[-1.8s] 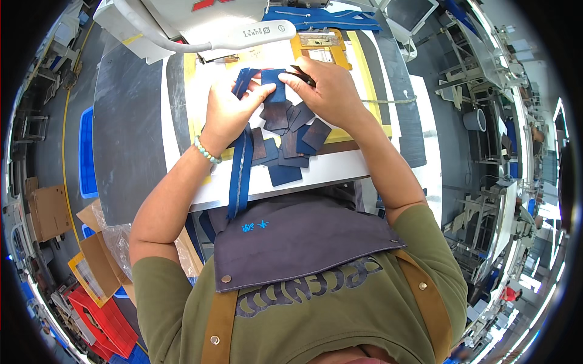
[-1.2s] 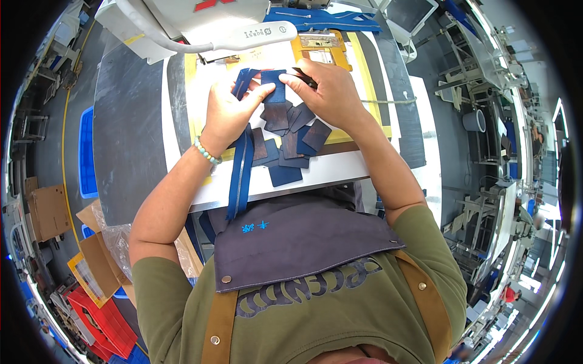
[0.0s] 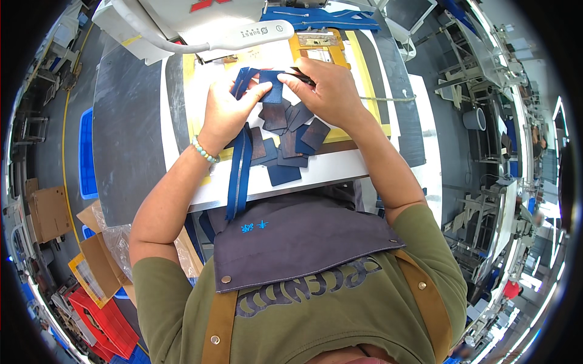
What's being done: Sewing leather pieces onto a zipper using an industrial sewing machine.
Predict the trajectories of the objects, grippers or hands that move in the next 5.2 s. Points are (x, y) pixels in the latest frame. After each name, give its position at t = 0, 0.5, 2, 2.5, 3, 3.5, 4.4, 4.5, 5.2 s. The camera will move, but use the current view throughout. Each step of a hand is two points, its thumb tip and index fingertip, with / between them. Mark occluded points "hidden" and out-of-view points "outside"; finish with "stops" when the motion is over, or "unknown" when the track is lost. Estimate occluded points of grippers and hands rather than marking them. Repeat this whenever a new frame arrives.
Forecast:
black thread snips: (305, 78) (303, 92) (316, 58) (323, 86) (317, 81) (311, 76) (296, 97) stops
right hand: (282, 83)/(297, 79) (281, 93)/(293, 90) (296, 60)/(306, 78) (292, 79)/(291, 81) (302, 61)/(304, 74) (291, 81)/(293, 85) (296, 95)/(288, 82) (297, 95)/(287, 82) (292, 96)/(289, 84)

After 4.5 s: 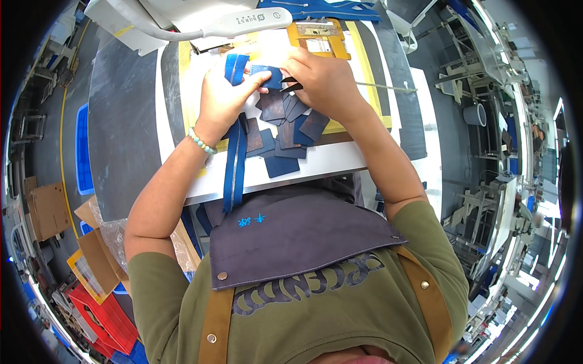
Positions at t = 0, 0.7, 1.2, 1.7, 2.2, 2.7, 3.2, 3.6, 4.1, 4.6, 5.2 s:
blue zipper with leather end tab: (237, 141) (237, 141) (237, 140) (238, 142) (238, 142) (240, 143) (241, 141) (241, 144) (230, 166) stops
black thread snips: (295, 86) (291, 87) (365, 38) (295, 86) (315, 69) (318, 77) (322, 69) (327, 66) (322, 53) (305, 38) (320, 53)
left hand: (268, 78)/(258, 69) (270, 79)/(260, 62) (269, 77)/(262, 61) (270, 81)/(262, 67) (269, 79)/(264, 65) (275, 79)/(273, 78) (273, 84)/(273, 85) (272, 91)/(273, 89) (290, 111)/(293, 104) (285, 118)/(292, 107) (286, 118)/(292, 107)
right hand: (296, 84)/(286, 71) (291, 86)/(288, 73) (356, 36)/(362, 33) (284, 82)/(276, 69) (293, 71)/(297, 65) (292, 69)/(290, 81) (288, 76)/(282, 67) (291, 84)/(290, 77) (324, 48)/(317, 41) (302, 33)/(296, 27) (317, 50)/(305, 40)

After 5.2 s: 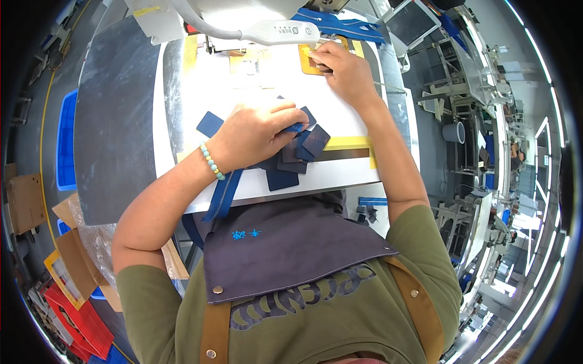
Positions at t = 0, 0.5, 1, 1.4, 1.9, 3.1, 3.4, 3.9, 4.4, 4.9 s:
blue zipper with leather end tab: (230, 180) (230, 179) (229, 181) (231, 180) (229, 183) (228, 191) (226, 193) (227, 191) (229, 187) (236, 154)
black thread snips: (325, 69) (300, 58) (296, 80) (308, 63) (317, 57) (278, 107) (302, 101) (311, 80) (289, 65) hidden
small yellow tape scrap: hidden hidden hidden hidden hidden (260, 88) (282, 94) (295, 73) (275, 57) (424, 84)
left hand: (292, 133)/(299, 123) (292, 132)/(300, 122) (288, 132)/(303, 121) (290, 130)/(304, 121) (293, 138)/(301, 126) (287, 152)/(313, 144) (287, 153)/(312, 148) (287, 153)/(312, 145) (284, 152)/(309, 143) (263, 74)/(262, 72)
right hand: (323, 66)/(313, 55) (304, 54)/(298, 48) (297, 73)/(283, 64) (302, 63)/(293, 52) (310, 57)/(302, 46) (281, 100)/(268, 92) (303, 93)/(288, 91) (311, 77)/(300, 72) (292, 63)/(281, 54) (434, 75)/(445, 67)

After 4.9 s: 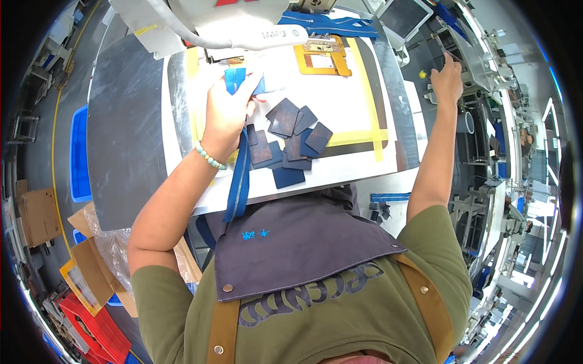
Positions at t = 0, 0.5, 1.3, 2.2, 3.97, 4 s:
left hand: (261, 78)/(260, 77) (265, 80)/(263, 80) (255, 73)/(255, 75) (269, 88)/(264, 85) (260, 77)/(261, 82) (260, 77)/(261, 81)
right hand: (431, 64)/(441, 55) (333, 61)/(334, 52) (295, 61)/(285, 74) (285, 73)/(279, 83) (297, 87)/(300, 87) (298, 87)/(299, 87)

